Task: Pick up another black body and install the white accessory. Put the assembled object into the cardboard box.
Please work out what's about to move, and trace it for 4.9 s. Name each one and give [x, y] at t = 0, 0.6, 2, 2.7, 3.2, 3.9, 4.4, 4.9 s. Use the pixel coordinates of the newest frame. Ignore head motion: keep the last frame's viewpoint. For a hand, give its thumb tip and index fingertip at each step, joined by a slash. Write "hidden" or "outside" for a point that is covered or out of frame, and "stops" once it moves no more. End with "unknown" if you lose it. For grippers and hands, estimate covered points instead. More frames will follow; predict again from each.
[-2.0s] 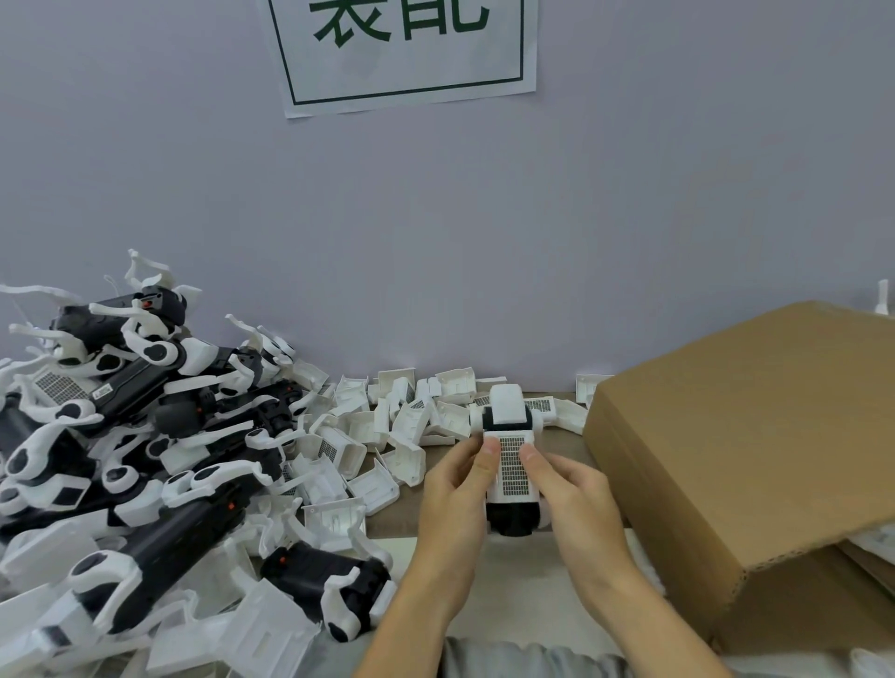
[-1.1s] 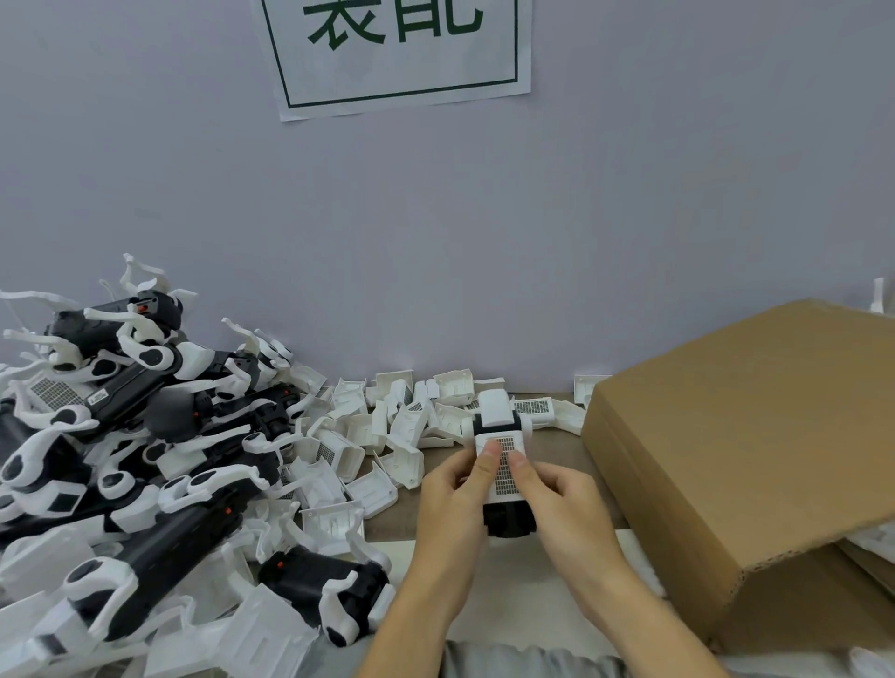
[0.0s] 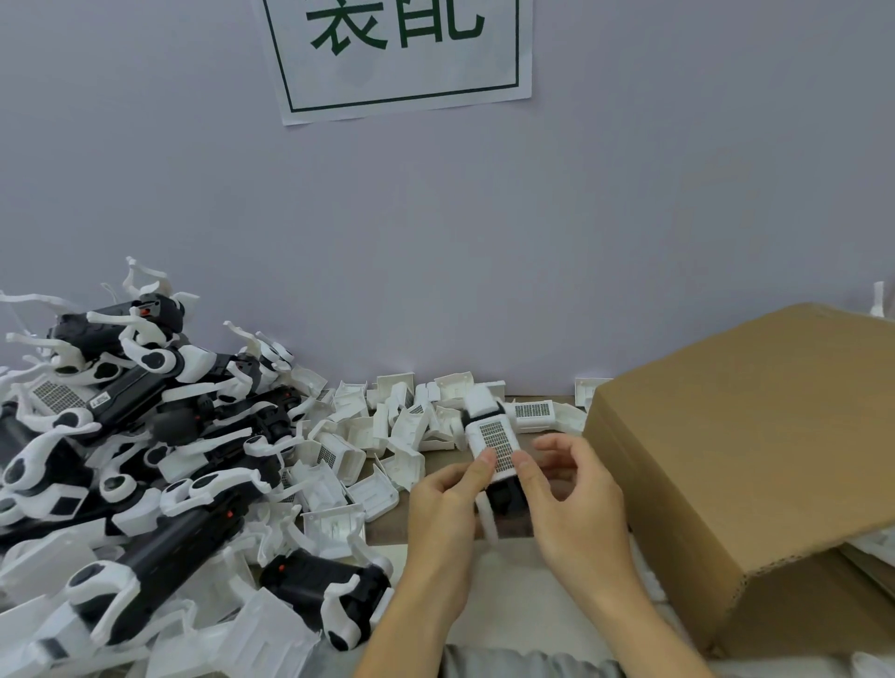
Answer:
black and white toy robot dog with vented cover: [496, 454] [524, 445] [511, 485] [600, 354] hidden hidden hidden hidden
black toy robot dog body with white legs: [116, 327] [116, 327] [116, 327] [116, 327] [116, 327] [116, 327] [151, 324] [253, 230]
left hand: [497, 450]/[511, 467] [450, 431]/[453, 449] [451, 443]/[461, 457] [538, 467]/[543, 452] [563, 513]/[568, 500] [360, 312]/[377, 292] [169, 292]/[172, 294] [220, 156]/[210, 181]
right hand: [514, 451]/[525, 445] [573, 445]/[550, 448] [530, 515]/[517, 477] [618, 376]/[579, 379] [732, 291]/[696, 296] [540, 505]/[516, 504] stops

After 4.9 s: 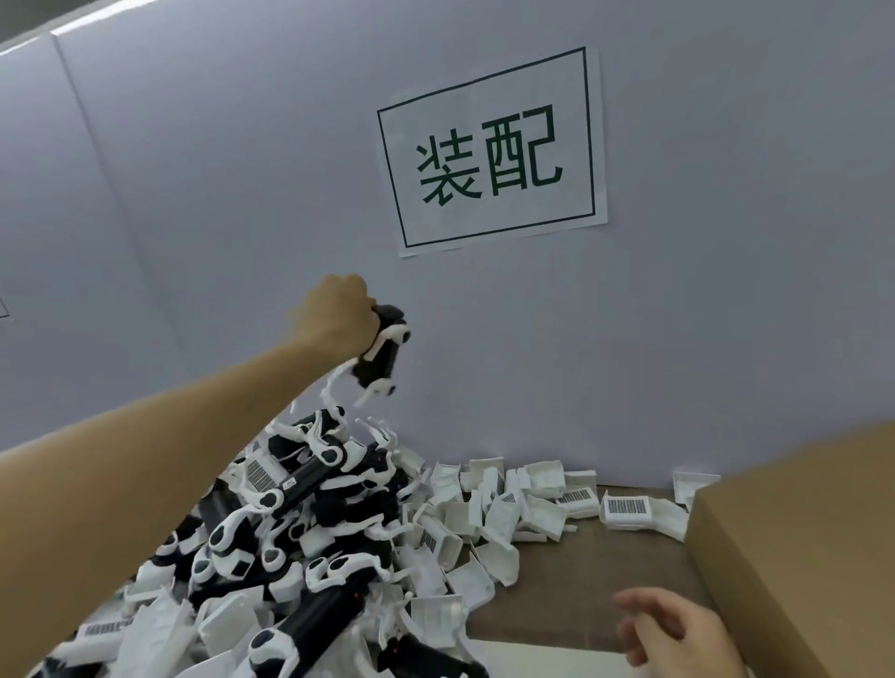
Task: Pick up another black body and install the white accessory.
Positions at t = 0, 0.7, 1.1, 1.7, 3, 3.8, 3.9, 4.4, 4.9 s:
black toy robot dog body with white legs: [378, 350] [601, 555] [597, 546] [562, 563] [588, 576] [637, 587] [637, 588] [554, 576] [545, 582]
left hand: [359, 300]/[352, 319] [574, 604]/[572, 581] [582, 564]/[576, 582] [546, 559]/[563, 553] [582, 567]/[588, 556] [616, 617]/[641, 579] [619, 618]/[641, 581] [526, 554]/[544, 552] [542, 551]/[555, 557]
right hand: [638, 619]/[610, 616] [624, 567]/[608, 618] [621, 574]/[598, 578] [565, 617]/[568, 592] [578, 640]/[572, 625] [605, 578]/[620, 570] [606, 578]/[621, 566] [616, 573]/[607, 550] [627, 573]/[590, 580]

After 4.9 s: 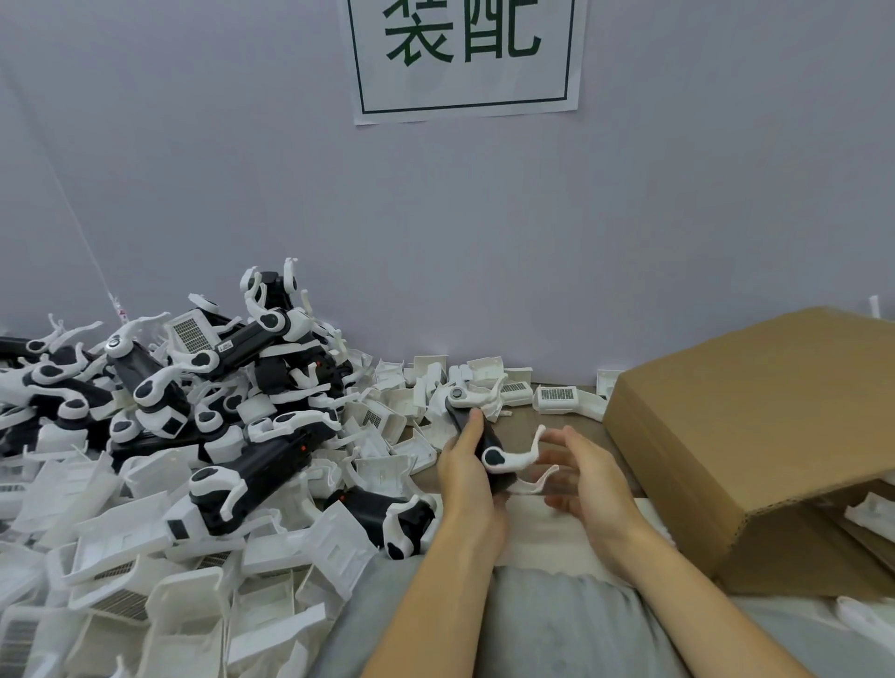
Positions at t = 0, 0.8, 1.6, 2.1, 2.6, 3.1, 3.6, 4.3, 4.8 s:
black toy robot dog body with white legs: [485, 445] [509, 435] [508, 435] [507, 437] [508, 437] [509, 434] [504, 433] [528, 416] [508, 433]
left hand: [488, 412]/[498, 421] [483, 429]/[513, 429] [484, 432]/[510, 427] [483, 436]/[507, 431] [482, 438]/[507, 433] [481, 433]/[506, 429] [482, 417]/[494, 415] [515, 417]/[513, 422] [498, 417]/[520, 422]
right hand: [561, 429]/[528, 436] [516, 476]/[500, 446] [523, 477]/[502, 441] [521, 472]/[503, 443] [522, 478]/[504, 443] [520, 474]/[504, 442] [548, 435]/[543, 416] [548, 428]/[530, 424] [545, 440]/[522, 425]

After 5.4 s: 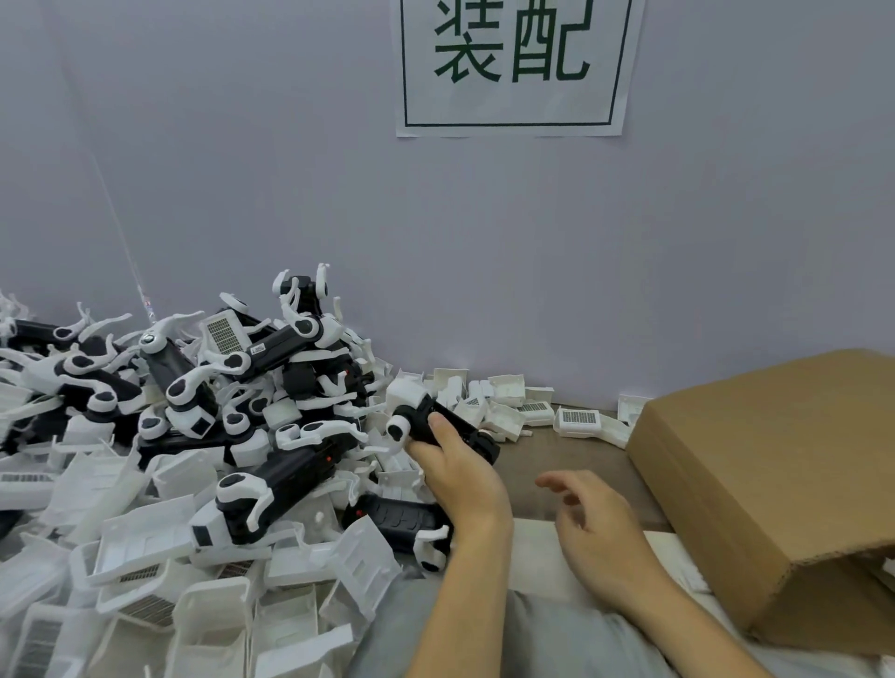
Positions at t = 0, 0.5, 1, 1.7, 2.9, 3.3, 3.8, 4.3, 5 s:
black toy robot dog body with white legs: [445, 426] [449, 429] [502, 448] [533, 470] [553, 463] [561, 469] [580, 468] [579, 472] [568, 458]
white vented plastic cover: hidden hidden [597, 451] [567, 469] [557, 460] [560, 461] [580, 470] [579, 475] [567, 453]
left hand: [427, 414]/[416, 410] [431, 418]/[433, 411] [489, 425]/[504, 429] [526, 440]/[546, 450] [555, 434]/[571, 436] [551, 424]/[585, 440] [584, 436]/[596, 443] [570, 441]/[591, 460] [560, 443]/[580, 451]
right hand: [571, 510]/[533, 482] [470, 506]/[455, 465] [613, 467]/[609, 460] [579, 502]/[551, 447] [543, 482]/[552, 426] [569, 454]/[568, 446] [589, 443]/[561, 452] [584, 446]/[563, 459] [574, 454]/[564, 461]

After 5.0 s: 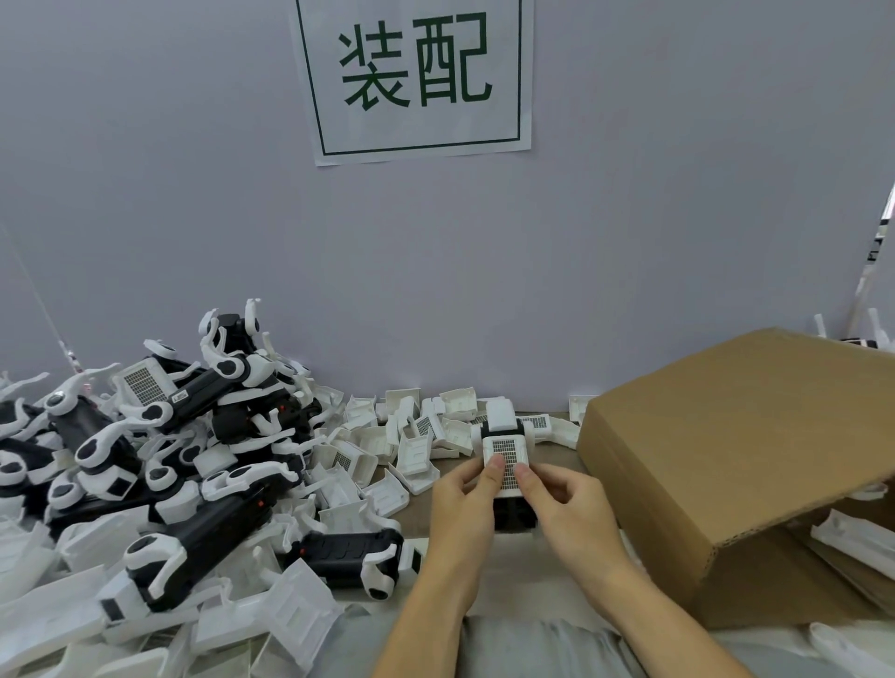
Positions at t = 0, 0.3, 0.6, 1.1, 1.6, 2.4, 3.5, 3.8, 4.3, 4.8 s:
black toy robot dog body with white legs: [508, 468] [509, 470] [494, 461] [520, 449] [515, 468] [520, 472] [471, 464] [467, 463] [512, 461] [501, 486]
white vented plastic cover: [506, 463] [509, 463] [493, 452] [516, 438] [518, 454] hidden [468, 461] [461, 459] hidden hidden
left hand: [499, 454]/[520, 459] [506, 466]/[517, 458] [488, 446]/[507, 455] [452, 445]/[483, 466] [464, 441]/[471, 429] [500, 455]/[487, 428] [445, 432]/[463, 447] [441, 435]/[461, 439] [515, 446]/[476, 417] [490, 469]/[472, 450]
right hand: [513, 463]/[501, 473] [519, 464]/[501, 464] [515, 467]/[512, 452] [521, 461]/[531, 441] [549, 452]/[530, 459] [554, 468]/[555, 486] [502, 510]/[503, 455] [496, 510]/[492, 455] [550, 458]/[533, 464] [507, 494]/[495, 508]

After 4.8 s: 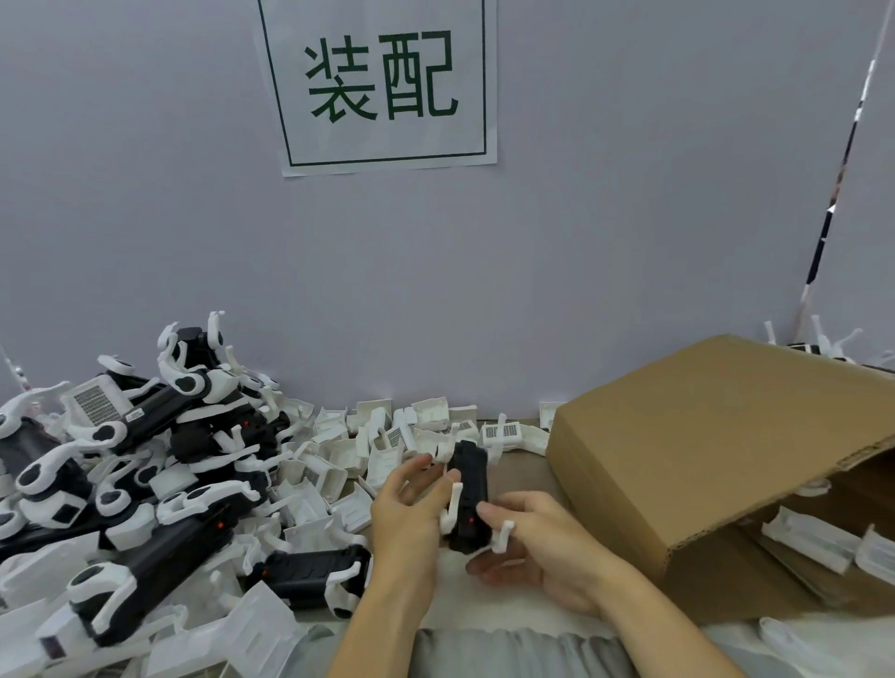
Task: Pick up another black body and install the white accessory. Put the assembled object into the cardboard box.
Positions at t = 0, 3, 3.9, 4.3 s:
black toy robot dog body with white legs: [312, 577] hidden [465, 480] [478, 482]

